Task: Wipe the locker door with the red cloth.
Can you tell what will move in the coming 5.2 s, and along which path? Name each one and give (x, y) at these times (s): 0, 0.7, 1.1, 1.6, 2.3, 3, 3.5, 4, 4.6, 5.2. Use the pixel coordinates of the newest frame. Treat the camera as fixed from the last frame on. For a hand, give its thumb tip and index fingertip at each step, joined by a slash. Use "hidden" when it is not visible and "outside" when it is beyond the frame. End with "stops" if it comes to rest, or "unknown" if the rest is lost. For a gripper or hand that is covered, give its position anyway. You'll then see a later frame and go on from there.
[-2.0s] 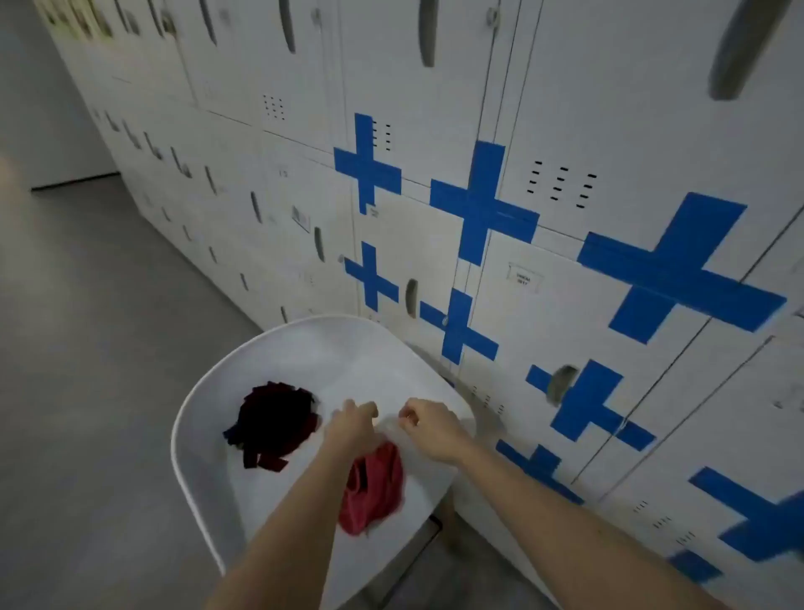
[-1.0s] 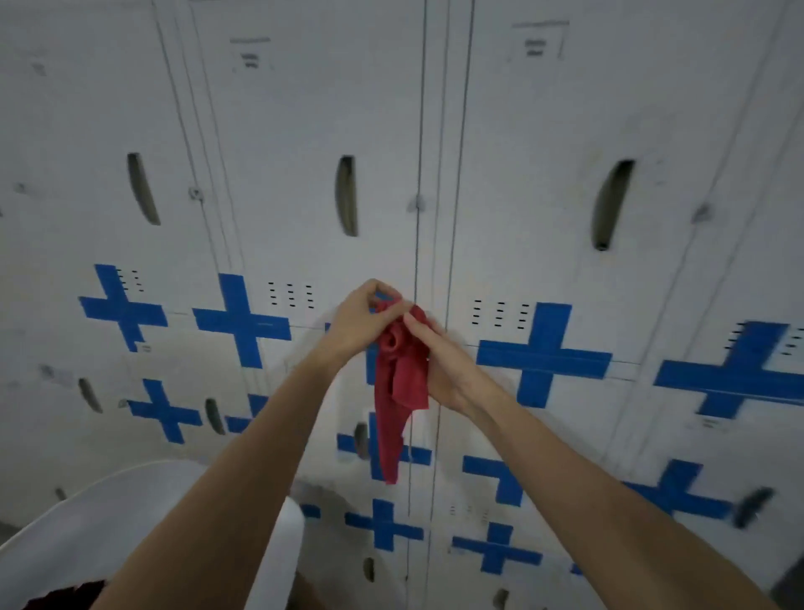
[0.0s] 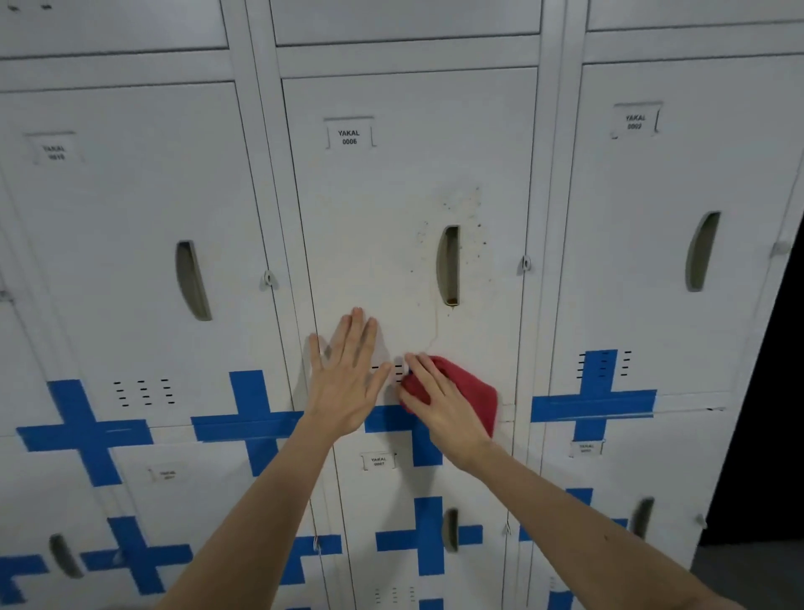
red cloth: (457, 394) (492, 382) (440, 341) (477, 348) (485, 355) (519, 305) (513, 310) (518, 237) (522, 256) (508, 320)
left hand: (386, 361)/(367, 315) (389, 336)/(374, 292) (403, 323)/(386, 282) (413, 322)/(386, 278) (419, 319)/(390, 276) (426, 310)/(394, 270) (426, 310)/(395, 270) (425, 307)/(396, 268) (419, 272)/(388, 230) (421, 274)/(388, 232)
right hand: (444, 420)/(403, 383) (452, 398)/(459, 357) (410, 364)/(408, 333) (457, 358)/(457, 340) (451, 364)/(446, 346) (495, 314)/(494, 274) (477, 329)/(481, 291) (494, 247)/(489, 193) (504, 287)/(485, 234) (495, 365)/(477, 309)

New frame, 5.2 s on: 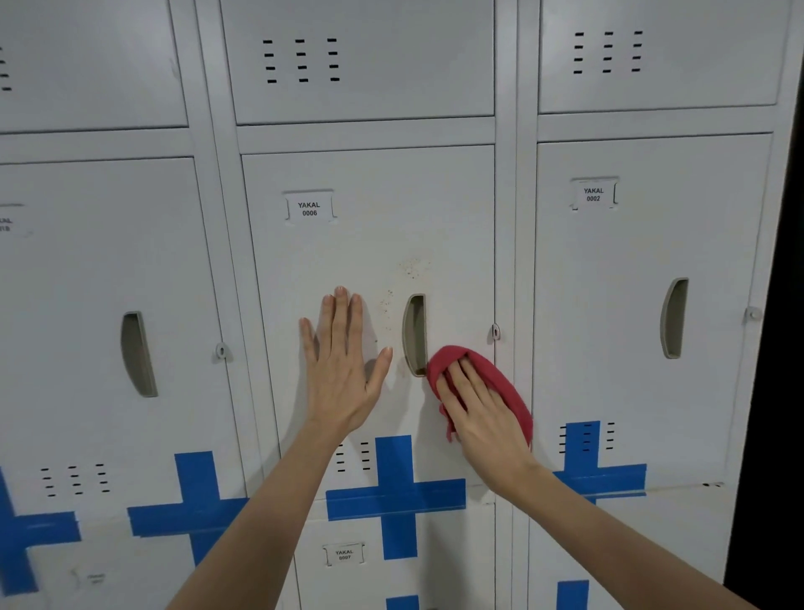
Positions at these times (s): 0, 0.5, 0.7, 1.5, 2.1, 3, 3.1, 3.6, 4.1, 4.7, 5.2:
red cloth: (480, 392) (472, 363) (472, 348) (479, 400) (460, 415) (389, 388) (402, 407) (379, 364) (443, 419) (473, 309) (443, 256)
left hand: (384, 345)/(351, 300) (383, 343)/(350, 299) (383, 344)/(350, 299) (379, 345)/(349, 299) (361, 358)/(332, 314) (357, 354)/(328, 311) (356, 355)/(329, 311) (351, 351)/(324, 306) (371, 352)/(340, 308) stops
right hand: (469, 441)/(448, 380) (443, 399)/(440, 339) (441, 379)/(440, 319) (456, 447)/(443, 382) (445, 468)/(422, 407) (373, 401)/(379, 350) (383, 425)/(389, 373) (336, 366)/(348, 317) (433, 477)/(411, 409) (458, 316)/(449, 261) (440, 282)/(399, 257)

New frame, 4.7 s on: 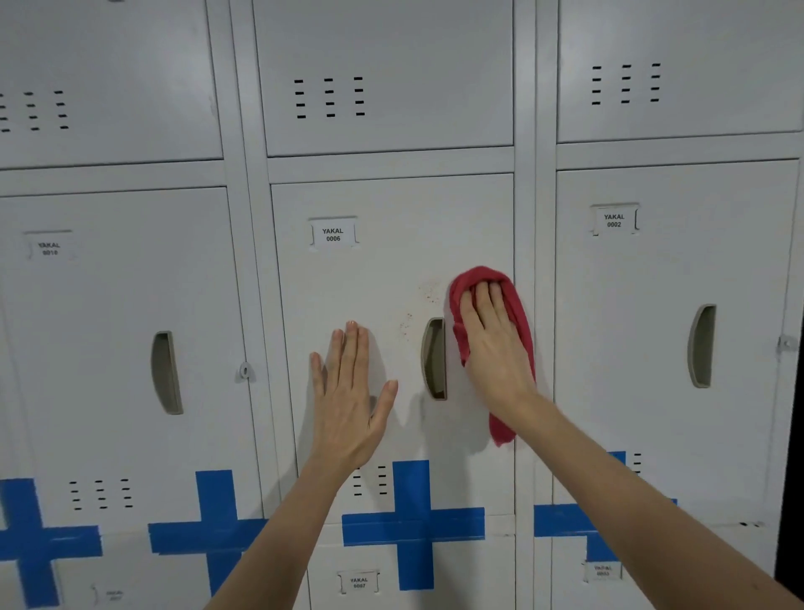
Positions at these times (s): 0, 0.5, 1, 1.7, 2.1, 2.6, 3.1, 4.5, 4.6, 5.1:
red cloth: (492, 333) (462, 280) (504, 362) (358, 359) (369, 320) (395, 308) (375, 332) (369, 391) (371, 408) (392, 357)
left hand: (388, 376)/(359, 331) (393, 374)/(362, 330) (388, 372)/(359, 327) (340, 322)/(323, 290) (414, 323)/(425, 292) (421, 325)/(446, 306) (398, 341)/(418, 313) (389, 407)/(409, 369) (390, 426)/(413, 387) (392, 377)/(394, 337)
right hand: (477, 341)/(468, 285) (459, 306)/(419, 281) (489, 360)/(471, 331) (449, 343)/(460, 296) (458, 351)/(473, 299) stops

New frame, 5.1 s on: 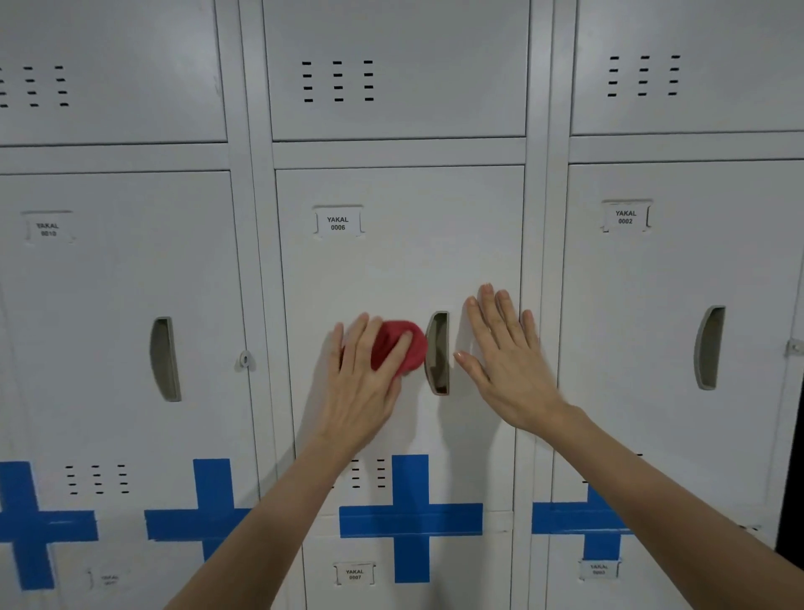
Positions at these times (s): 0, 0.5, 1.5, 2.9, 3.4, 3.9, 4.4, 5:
red cloth: (394, 350) (415, 320) (419, 411) (419, 414) (441, 457) (427, 378) (439, 409) (450, 458)
left hand: (394, 371)/(397, 330) (425, 331)/(444, 309) (411, 443)/(444, 407) (402, 367)/(408, 363) (401, 356)/(402, 354) (368, 348)/(374, 316) (426, 351)/(415, 355) (444, 352)/(439, 358)
right hand: (462, 350)/(477, 297) (470, 346)/(476, 297) (470, 346)/(477, 298) (421, 391)/(428, 370) (439, 386)/(447, 380) (440, 313)/(443, 314) (457, 329)/(454, 331) (429, 387)/(437, 378)

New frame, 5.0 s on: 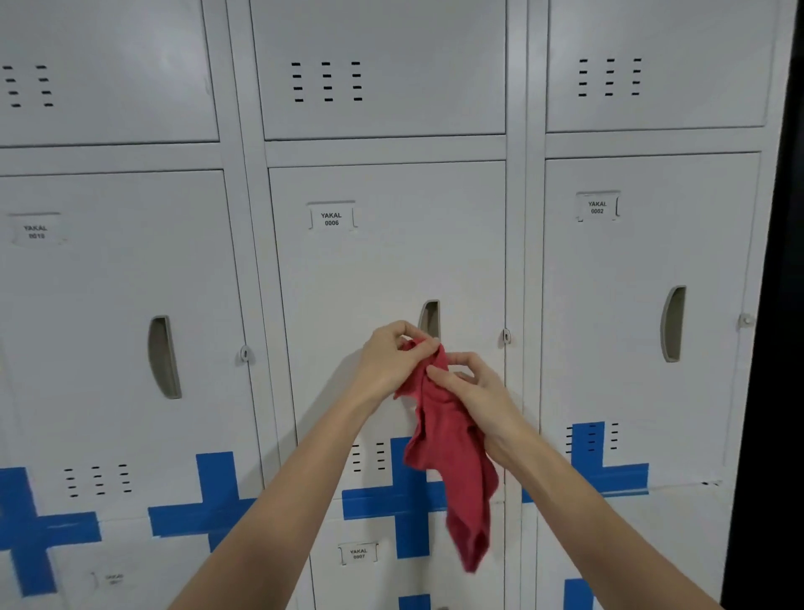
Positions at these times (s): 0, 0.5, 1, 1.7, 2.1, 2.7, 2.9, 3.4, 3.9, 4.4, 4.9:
red cloth: (448, 434) (430, 382) (418, 421) (492, 388) (501, 429) (512, 454) (516, 457) (494, 458) (473, 467) (449, 381) (490, 466)
left hand: (438, 337)/(434, 344) (364, 317)/(371, 313) (388, 321)/(391, 298) (395, 327)/(385, 286) (393, 326)/(385, 286) (391, 327)/(383, 288) (395, 331)/(384, 288) (406, 358)/(389, 316) (412, 358)/(389, 315) (408, 356)/(386, 314) (405, 354)/(385, 313)
right hand: (427, 370)/(432, 362) (429, 311)/(426, 307) (410, 341)/(423, 307) (436, 351)/(436, 303) (449, 350)/(438, 311) (460, 380)/(431, 339) (459, 373)/(433, 351) (443, 374)/(438, 371) (450, 393)/(432, 361) (450, 402)/(435, 367) (454, 383)/(437, 364)

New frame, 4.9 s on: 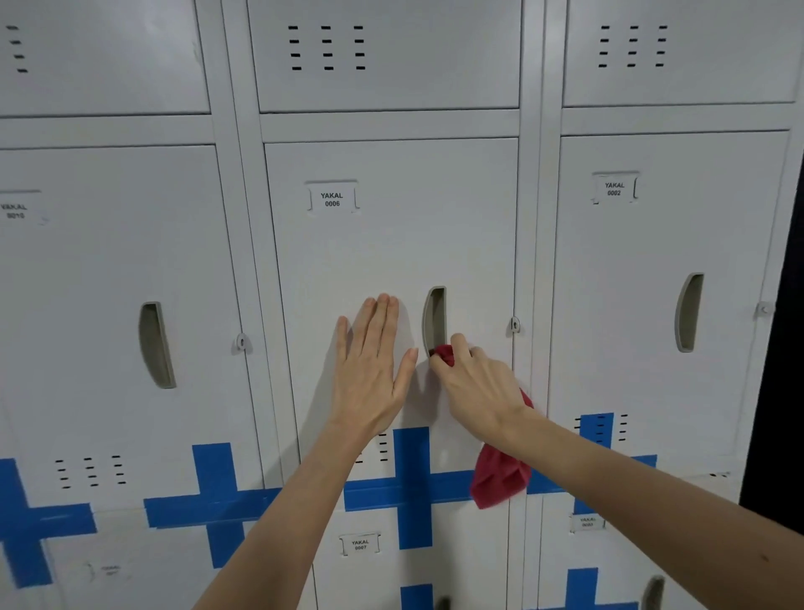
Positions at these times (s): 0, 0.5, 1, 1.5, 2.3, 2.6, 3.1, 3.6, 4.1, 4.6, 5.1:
red cloth: (498, 459) (515, 460) (540, 390) (527, 431) (516, 419) (466, 486) (459, 440) (421, 437) (433, 442) (423, 459) (408, 447)
left hand: (410, 343)/(388, 300) (415, 346)/(389, 299) (413, 346)/(389, 299) (410, 346)/(388, 300) (410, 344)/(389, 299) (427, 374)/(419, 367) (436, 329)/(433, 330) (439, 336)/(432, 334) (439, 342)/(426, 339) (441, 369)/(435, 357) (437, 367)/(438, 351)
right hand: (460, 374)/(442, 354) (464, 387)/(446, 365) (478, 342)/(447, 332) (471, 361)/(441, 351) (499, 361)/(462, 352) (445, 397)/(445, 383) (479, 301)/(457, 321) (474, 321)/(471, 280) (475, 320)/(470, 281) (468, 319)/(466, 282) (468, 319)/(469, 280)

